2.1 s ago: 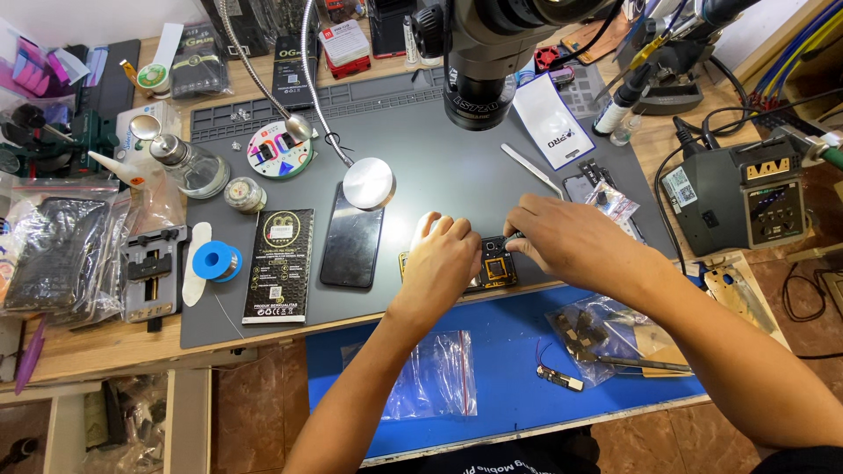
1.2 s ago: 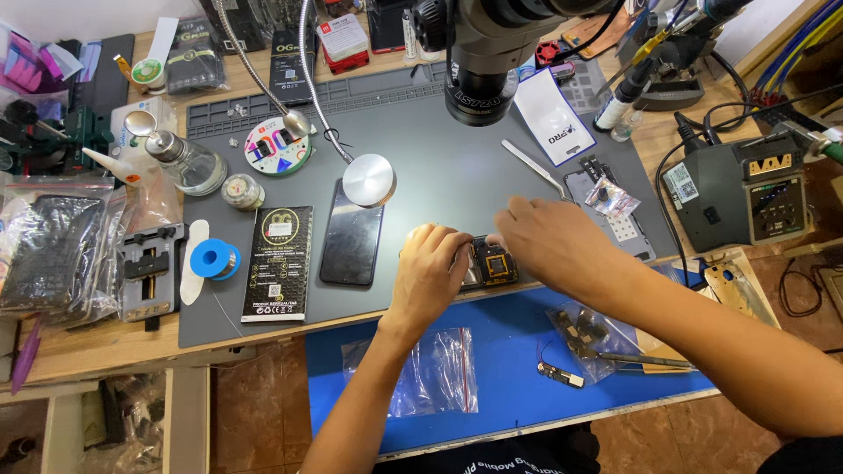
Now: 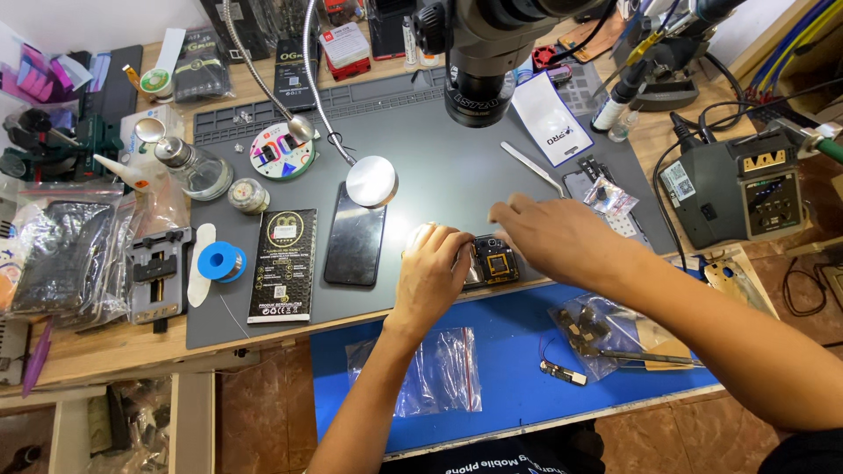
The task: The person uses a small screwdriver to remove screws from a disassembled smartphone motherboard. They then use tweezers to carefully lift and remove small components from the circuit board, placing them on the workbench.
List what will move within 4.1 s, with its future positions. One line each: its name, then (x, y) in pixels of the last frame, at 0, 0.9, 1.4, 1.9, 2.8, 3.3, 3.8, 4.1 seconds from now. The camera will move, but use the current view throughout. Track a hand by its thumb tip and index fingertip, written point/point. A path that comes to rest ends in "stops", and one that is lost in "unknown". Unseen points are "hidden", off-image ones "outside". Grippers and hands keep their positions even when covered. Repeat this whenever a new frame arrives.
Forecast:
right hand: (506, 236)/(508, 220) (521, 224)/(530, 223) (514, 227)/(527, 228) (505, 240)/(517, 232) (520, 245)/(515, 229) (509, 239)/(516, 230) (519, 245)/(509, 233) (505, 240)/(504, 222)

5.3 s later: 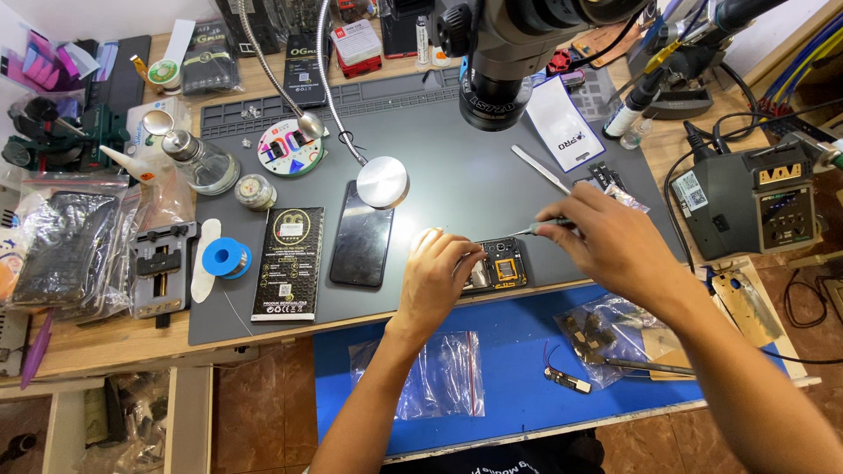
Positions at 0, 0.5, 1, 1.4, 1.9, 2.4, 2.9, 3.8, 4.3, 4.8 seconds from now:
small precision screwdriver: (551, 225) (634, 303) (632, 324) (584, 287) (586, 284) (580, 285) (581, 289) (577, 285) (538, 252) (570, 269)
left hand: (485, 252)/(479, 251) (574, 227)/(591, 220) (551, 215)/(578, 204) (495, 255)/(527, 232) (494, 256)/(527, 225) (497, 256)/(526, 226) (536, 231)/(562, 207) (486, 226)/(503, 211) (477, 256)/(480, 252) (472, 257)/(471, 249)
right hand: (542, 228)/(546, 219) (631, 308)/(627, 298) (637, 325)/(624, 313) (579, 287)/(578, 275) (581, 280)/(579, 271) (577, 283)/(575, 272) (576, 289)/(575, 278) (568, 289)/(570, 276) (528, 254)/(533, 244) (559, 268)/(562, 263)

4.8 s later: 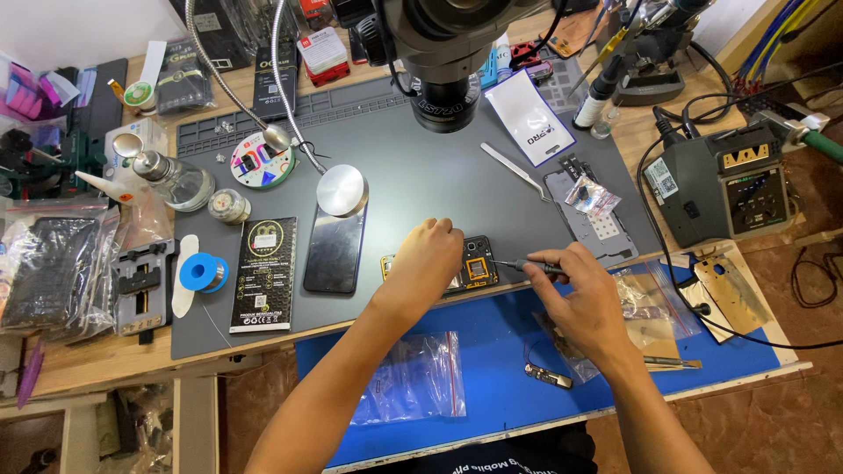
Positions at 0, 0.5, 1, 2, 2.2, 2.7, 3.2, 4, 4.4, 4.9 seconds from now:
small precision screwdriver: (537, 266) (541, 271) (544, 271) (579, 311) (558, 276) (523, 253) (495, 244) (491, 242) (487, 241) (495, 224)
disassembled smartphone with exposed motherboard: (440, 269) (440, 268) (442, 270) (448, 268) (448, 268) (435, 270) (425, 272) stops
left hand: (450, 257)/(448, 250) (456, 256)/(454, 248) (456, 251)/(453, 249) (564, 206)/(567, 205) (467, 229)/(474, 221) (418, 262)/(419, 253) (414, 262)/(414, 258) stops
right hand: (527, 266)/(531, 260) (527, 270)/(533, 264) (531, 270)/(536, 265) (572, 317)/(572, 298) (546, 276)/(552, 263) (515, 255)/(521, 246) (485, 248)/(513, 245) (487, 251)/(504, 232) (487, 245)/(485, 230) (488, 233)/(497, 221)

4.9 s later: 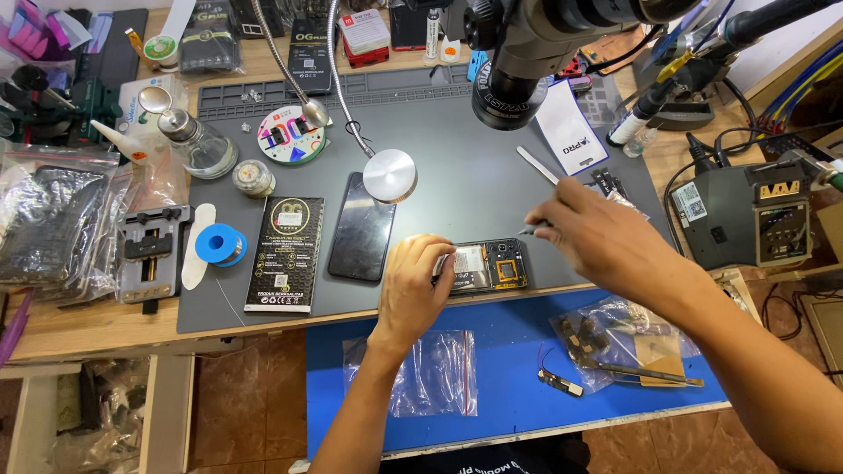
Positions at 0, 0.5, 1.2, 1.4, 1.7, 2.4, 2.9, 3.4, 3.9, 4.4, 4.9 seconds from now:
small precision screwdriver: (543, 226) (595, 273) (605, 316) (604, 322) (613, 326) (605, 337) (551, 291) (522, 286) (504, 276) (497, 282) hidden
left hand: (452, 256)/(454, 254) (507, 244)/(509, 254) (516, 239)/(509, 250) (511, 241)/(509, 250) (513, 245)/(504, 243) (591, 223)/(596, 225) (474, 304)/(490, 291) (470, 308)/(488, 288) (468, 305)/(484, 287) (479, 297)/(487, 277) (477, 297)/(486, 279)
right hand: (536, 235)/(544, 224) (599, 277)/(594, 264) (607, 320)/(601, 306) (606, 325)/(598, 313) (618, 331)/(608, 317) (609, 344)/(600, 328) (543, 294)/(546, 284) (519, 292)/(522, 286) (504, 283)/(512, 264) (497, 293)/(504, 263) (495, 288)/(498, 252)

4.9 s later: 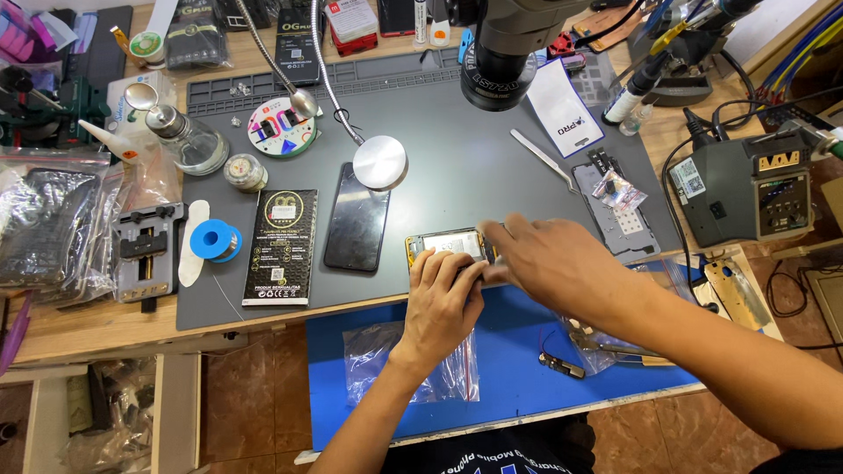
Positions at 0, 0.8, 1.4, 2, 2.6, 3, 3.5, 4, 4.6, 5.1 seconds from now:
small precision screwdriver: hidden hidden (502, 261) (514, 255) (587, 298) (579, 262) (562, 259) hidden hidden hidden
left hand: (476, 282)/(484, 264) (474, 281)/(483, 263) (484, 276)/(489, 263) (487, 276)/(491, 262) (487, 267)/(489, 269) (493, 264)/(494, 263) (491, 272)/(498, 261) (490, 271)/(488, 264) (491, 273)/(489, 265) (461, 261)/(453, 254)
right hand: (494, 272)/(495, 237) (503, 264)/(488, 249) (509, 258)/(508, 245) (520, 261)/(519, 247) (589, 305)/(578, 296) (573, 265)/(573, 254) (556, 261)/(558, 251) (531, 254)/(540, 257) (540, 262)/(537, 255) (550, 259)/(525, 236)

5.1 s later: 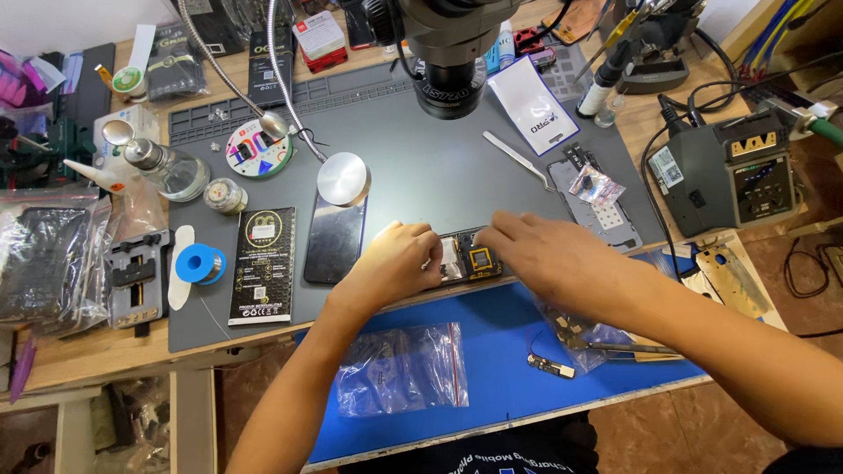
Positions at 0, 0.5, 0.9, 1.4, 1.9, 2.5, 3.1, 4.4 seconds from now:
small precision screwdriver: hidden hidden hidden hidden (548, 244) (592, 300) (553, 333) (544, 338)
left hand: (438, 268)/(430, 261) (440, 266)/(439, 257) (449, 261)/(443, 259) (463, 261)/(461, 257) (496, 262)/(496, 267) (487, 264)/(481, 272) (489, 254)/(485, 258) (493, 259)/(486, 262)
right hand: (518, 262)/(491, 241) (499, 271)/(495, 241) (512, 263)/(492, 245) (507, 260)/(493, 243) (550, 255)/(549, 238) (596, 308)/(587, 295) (554, 340)/(544, 329) (544, 348)/(538, 330)

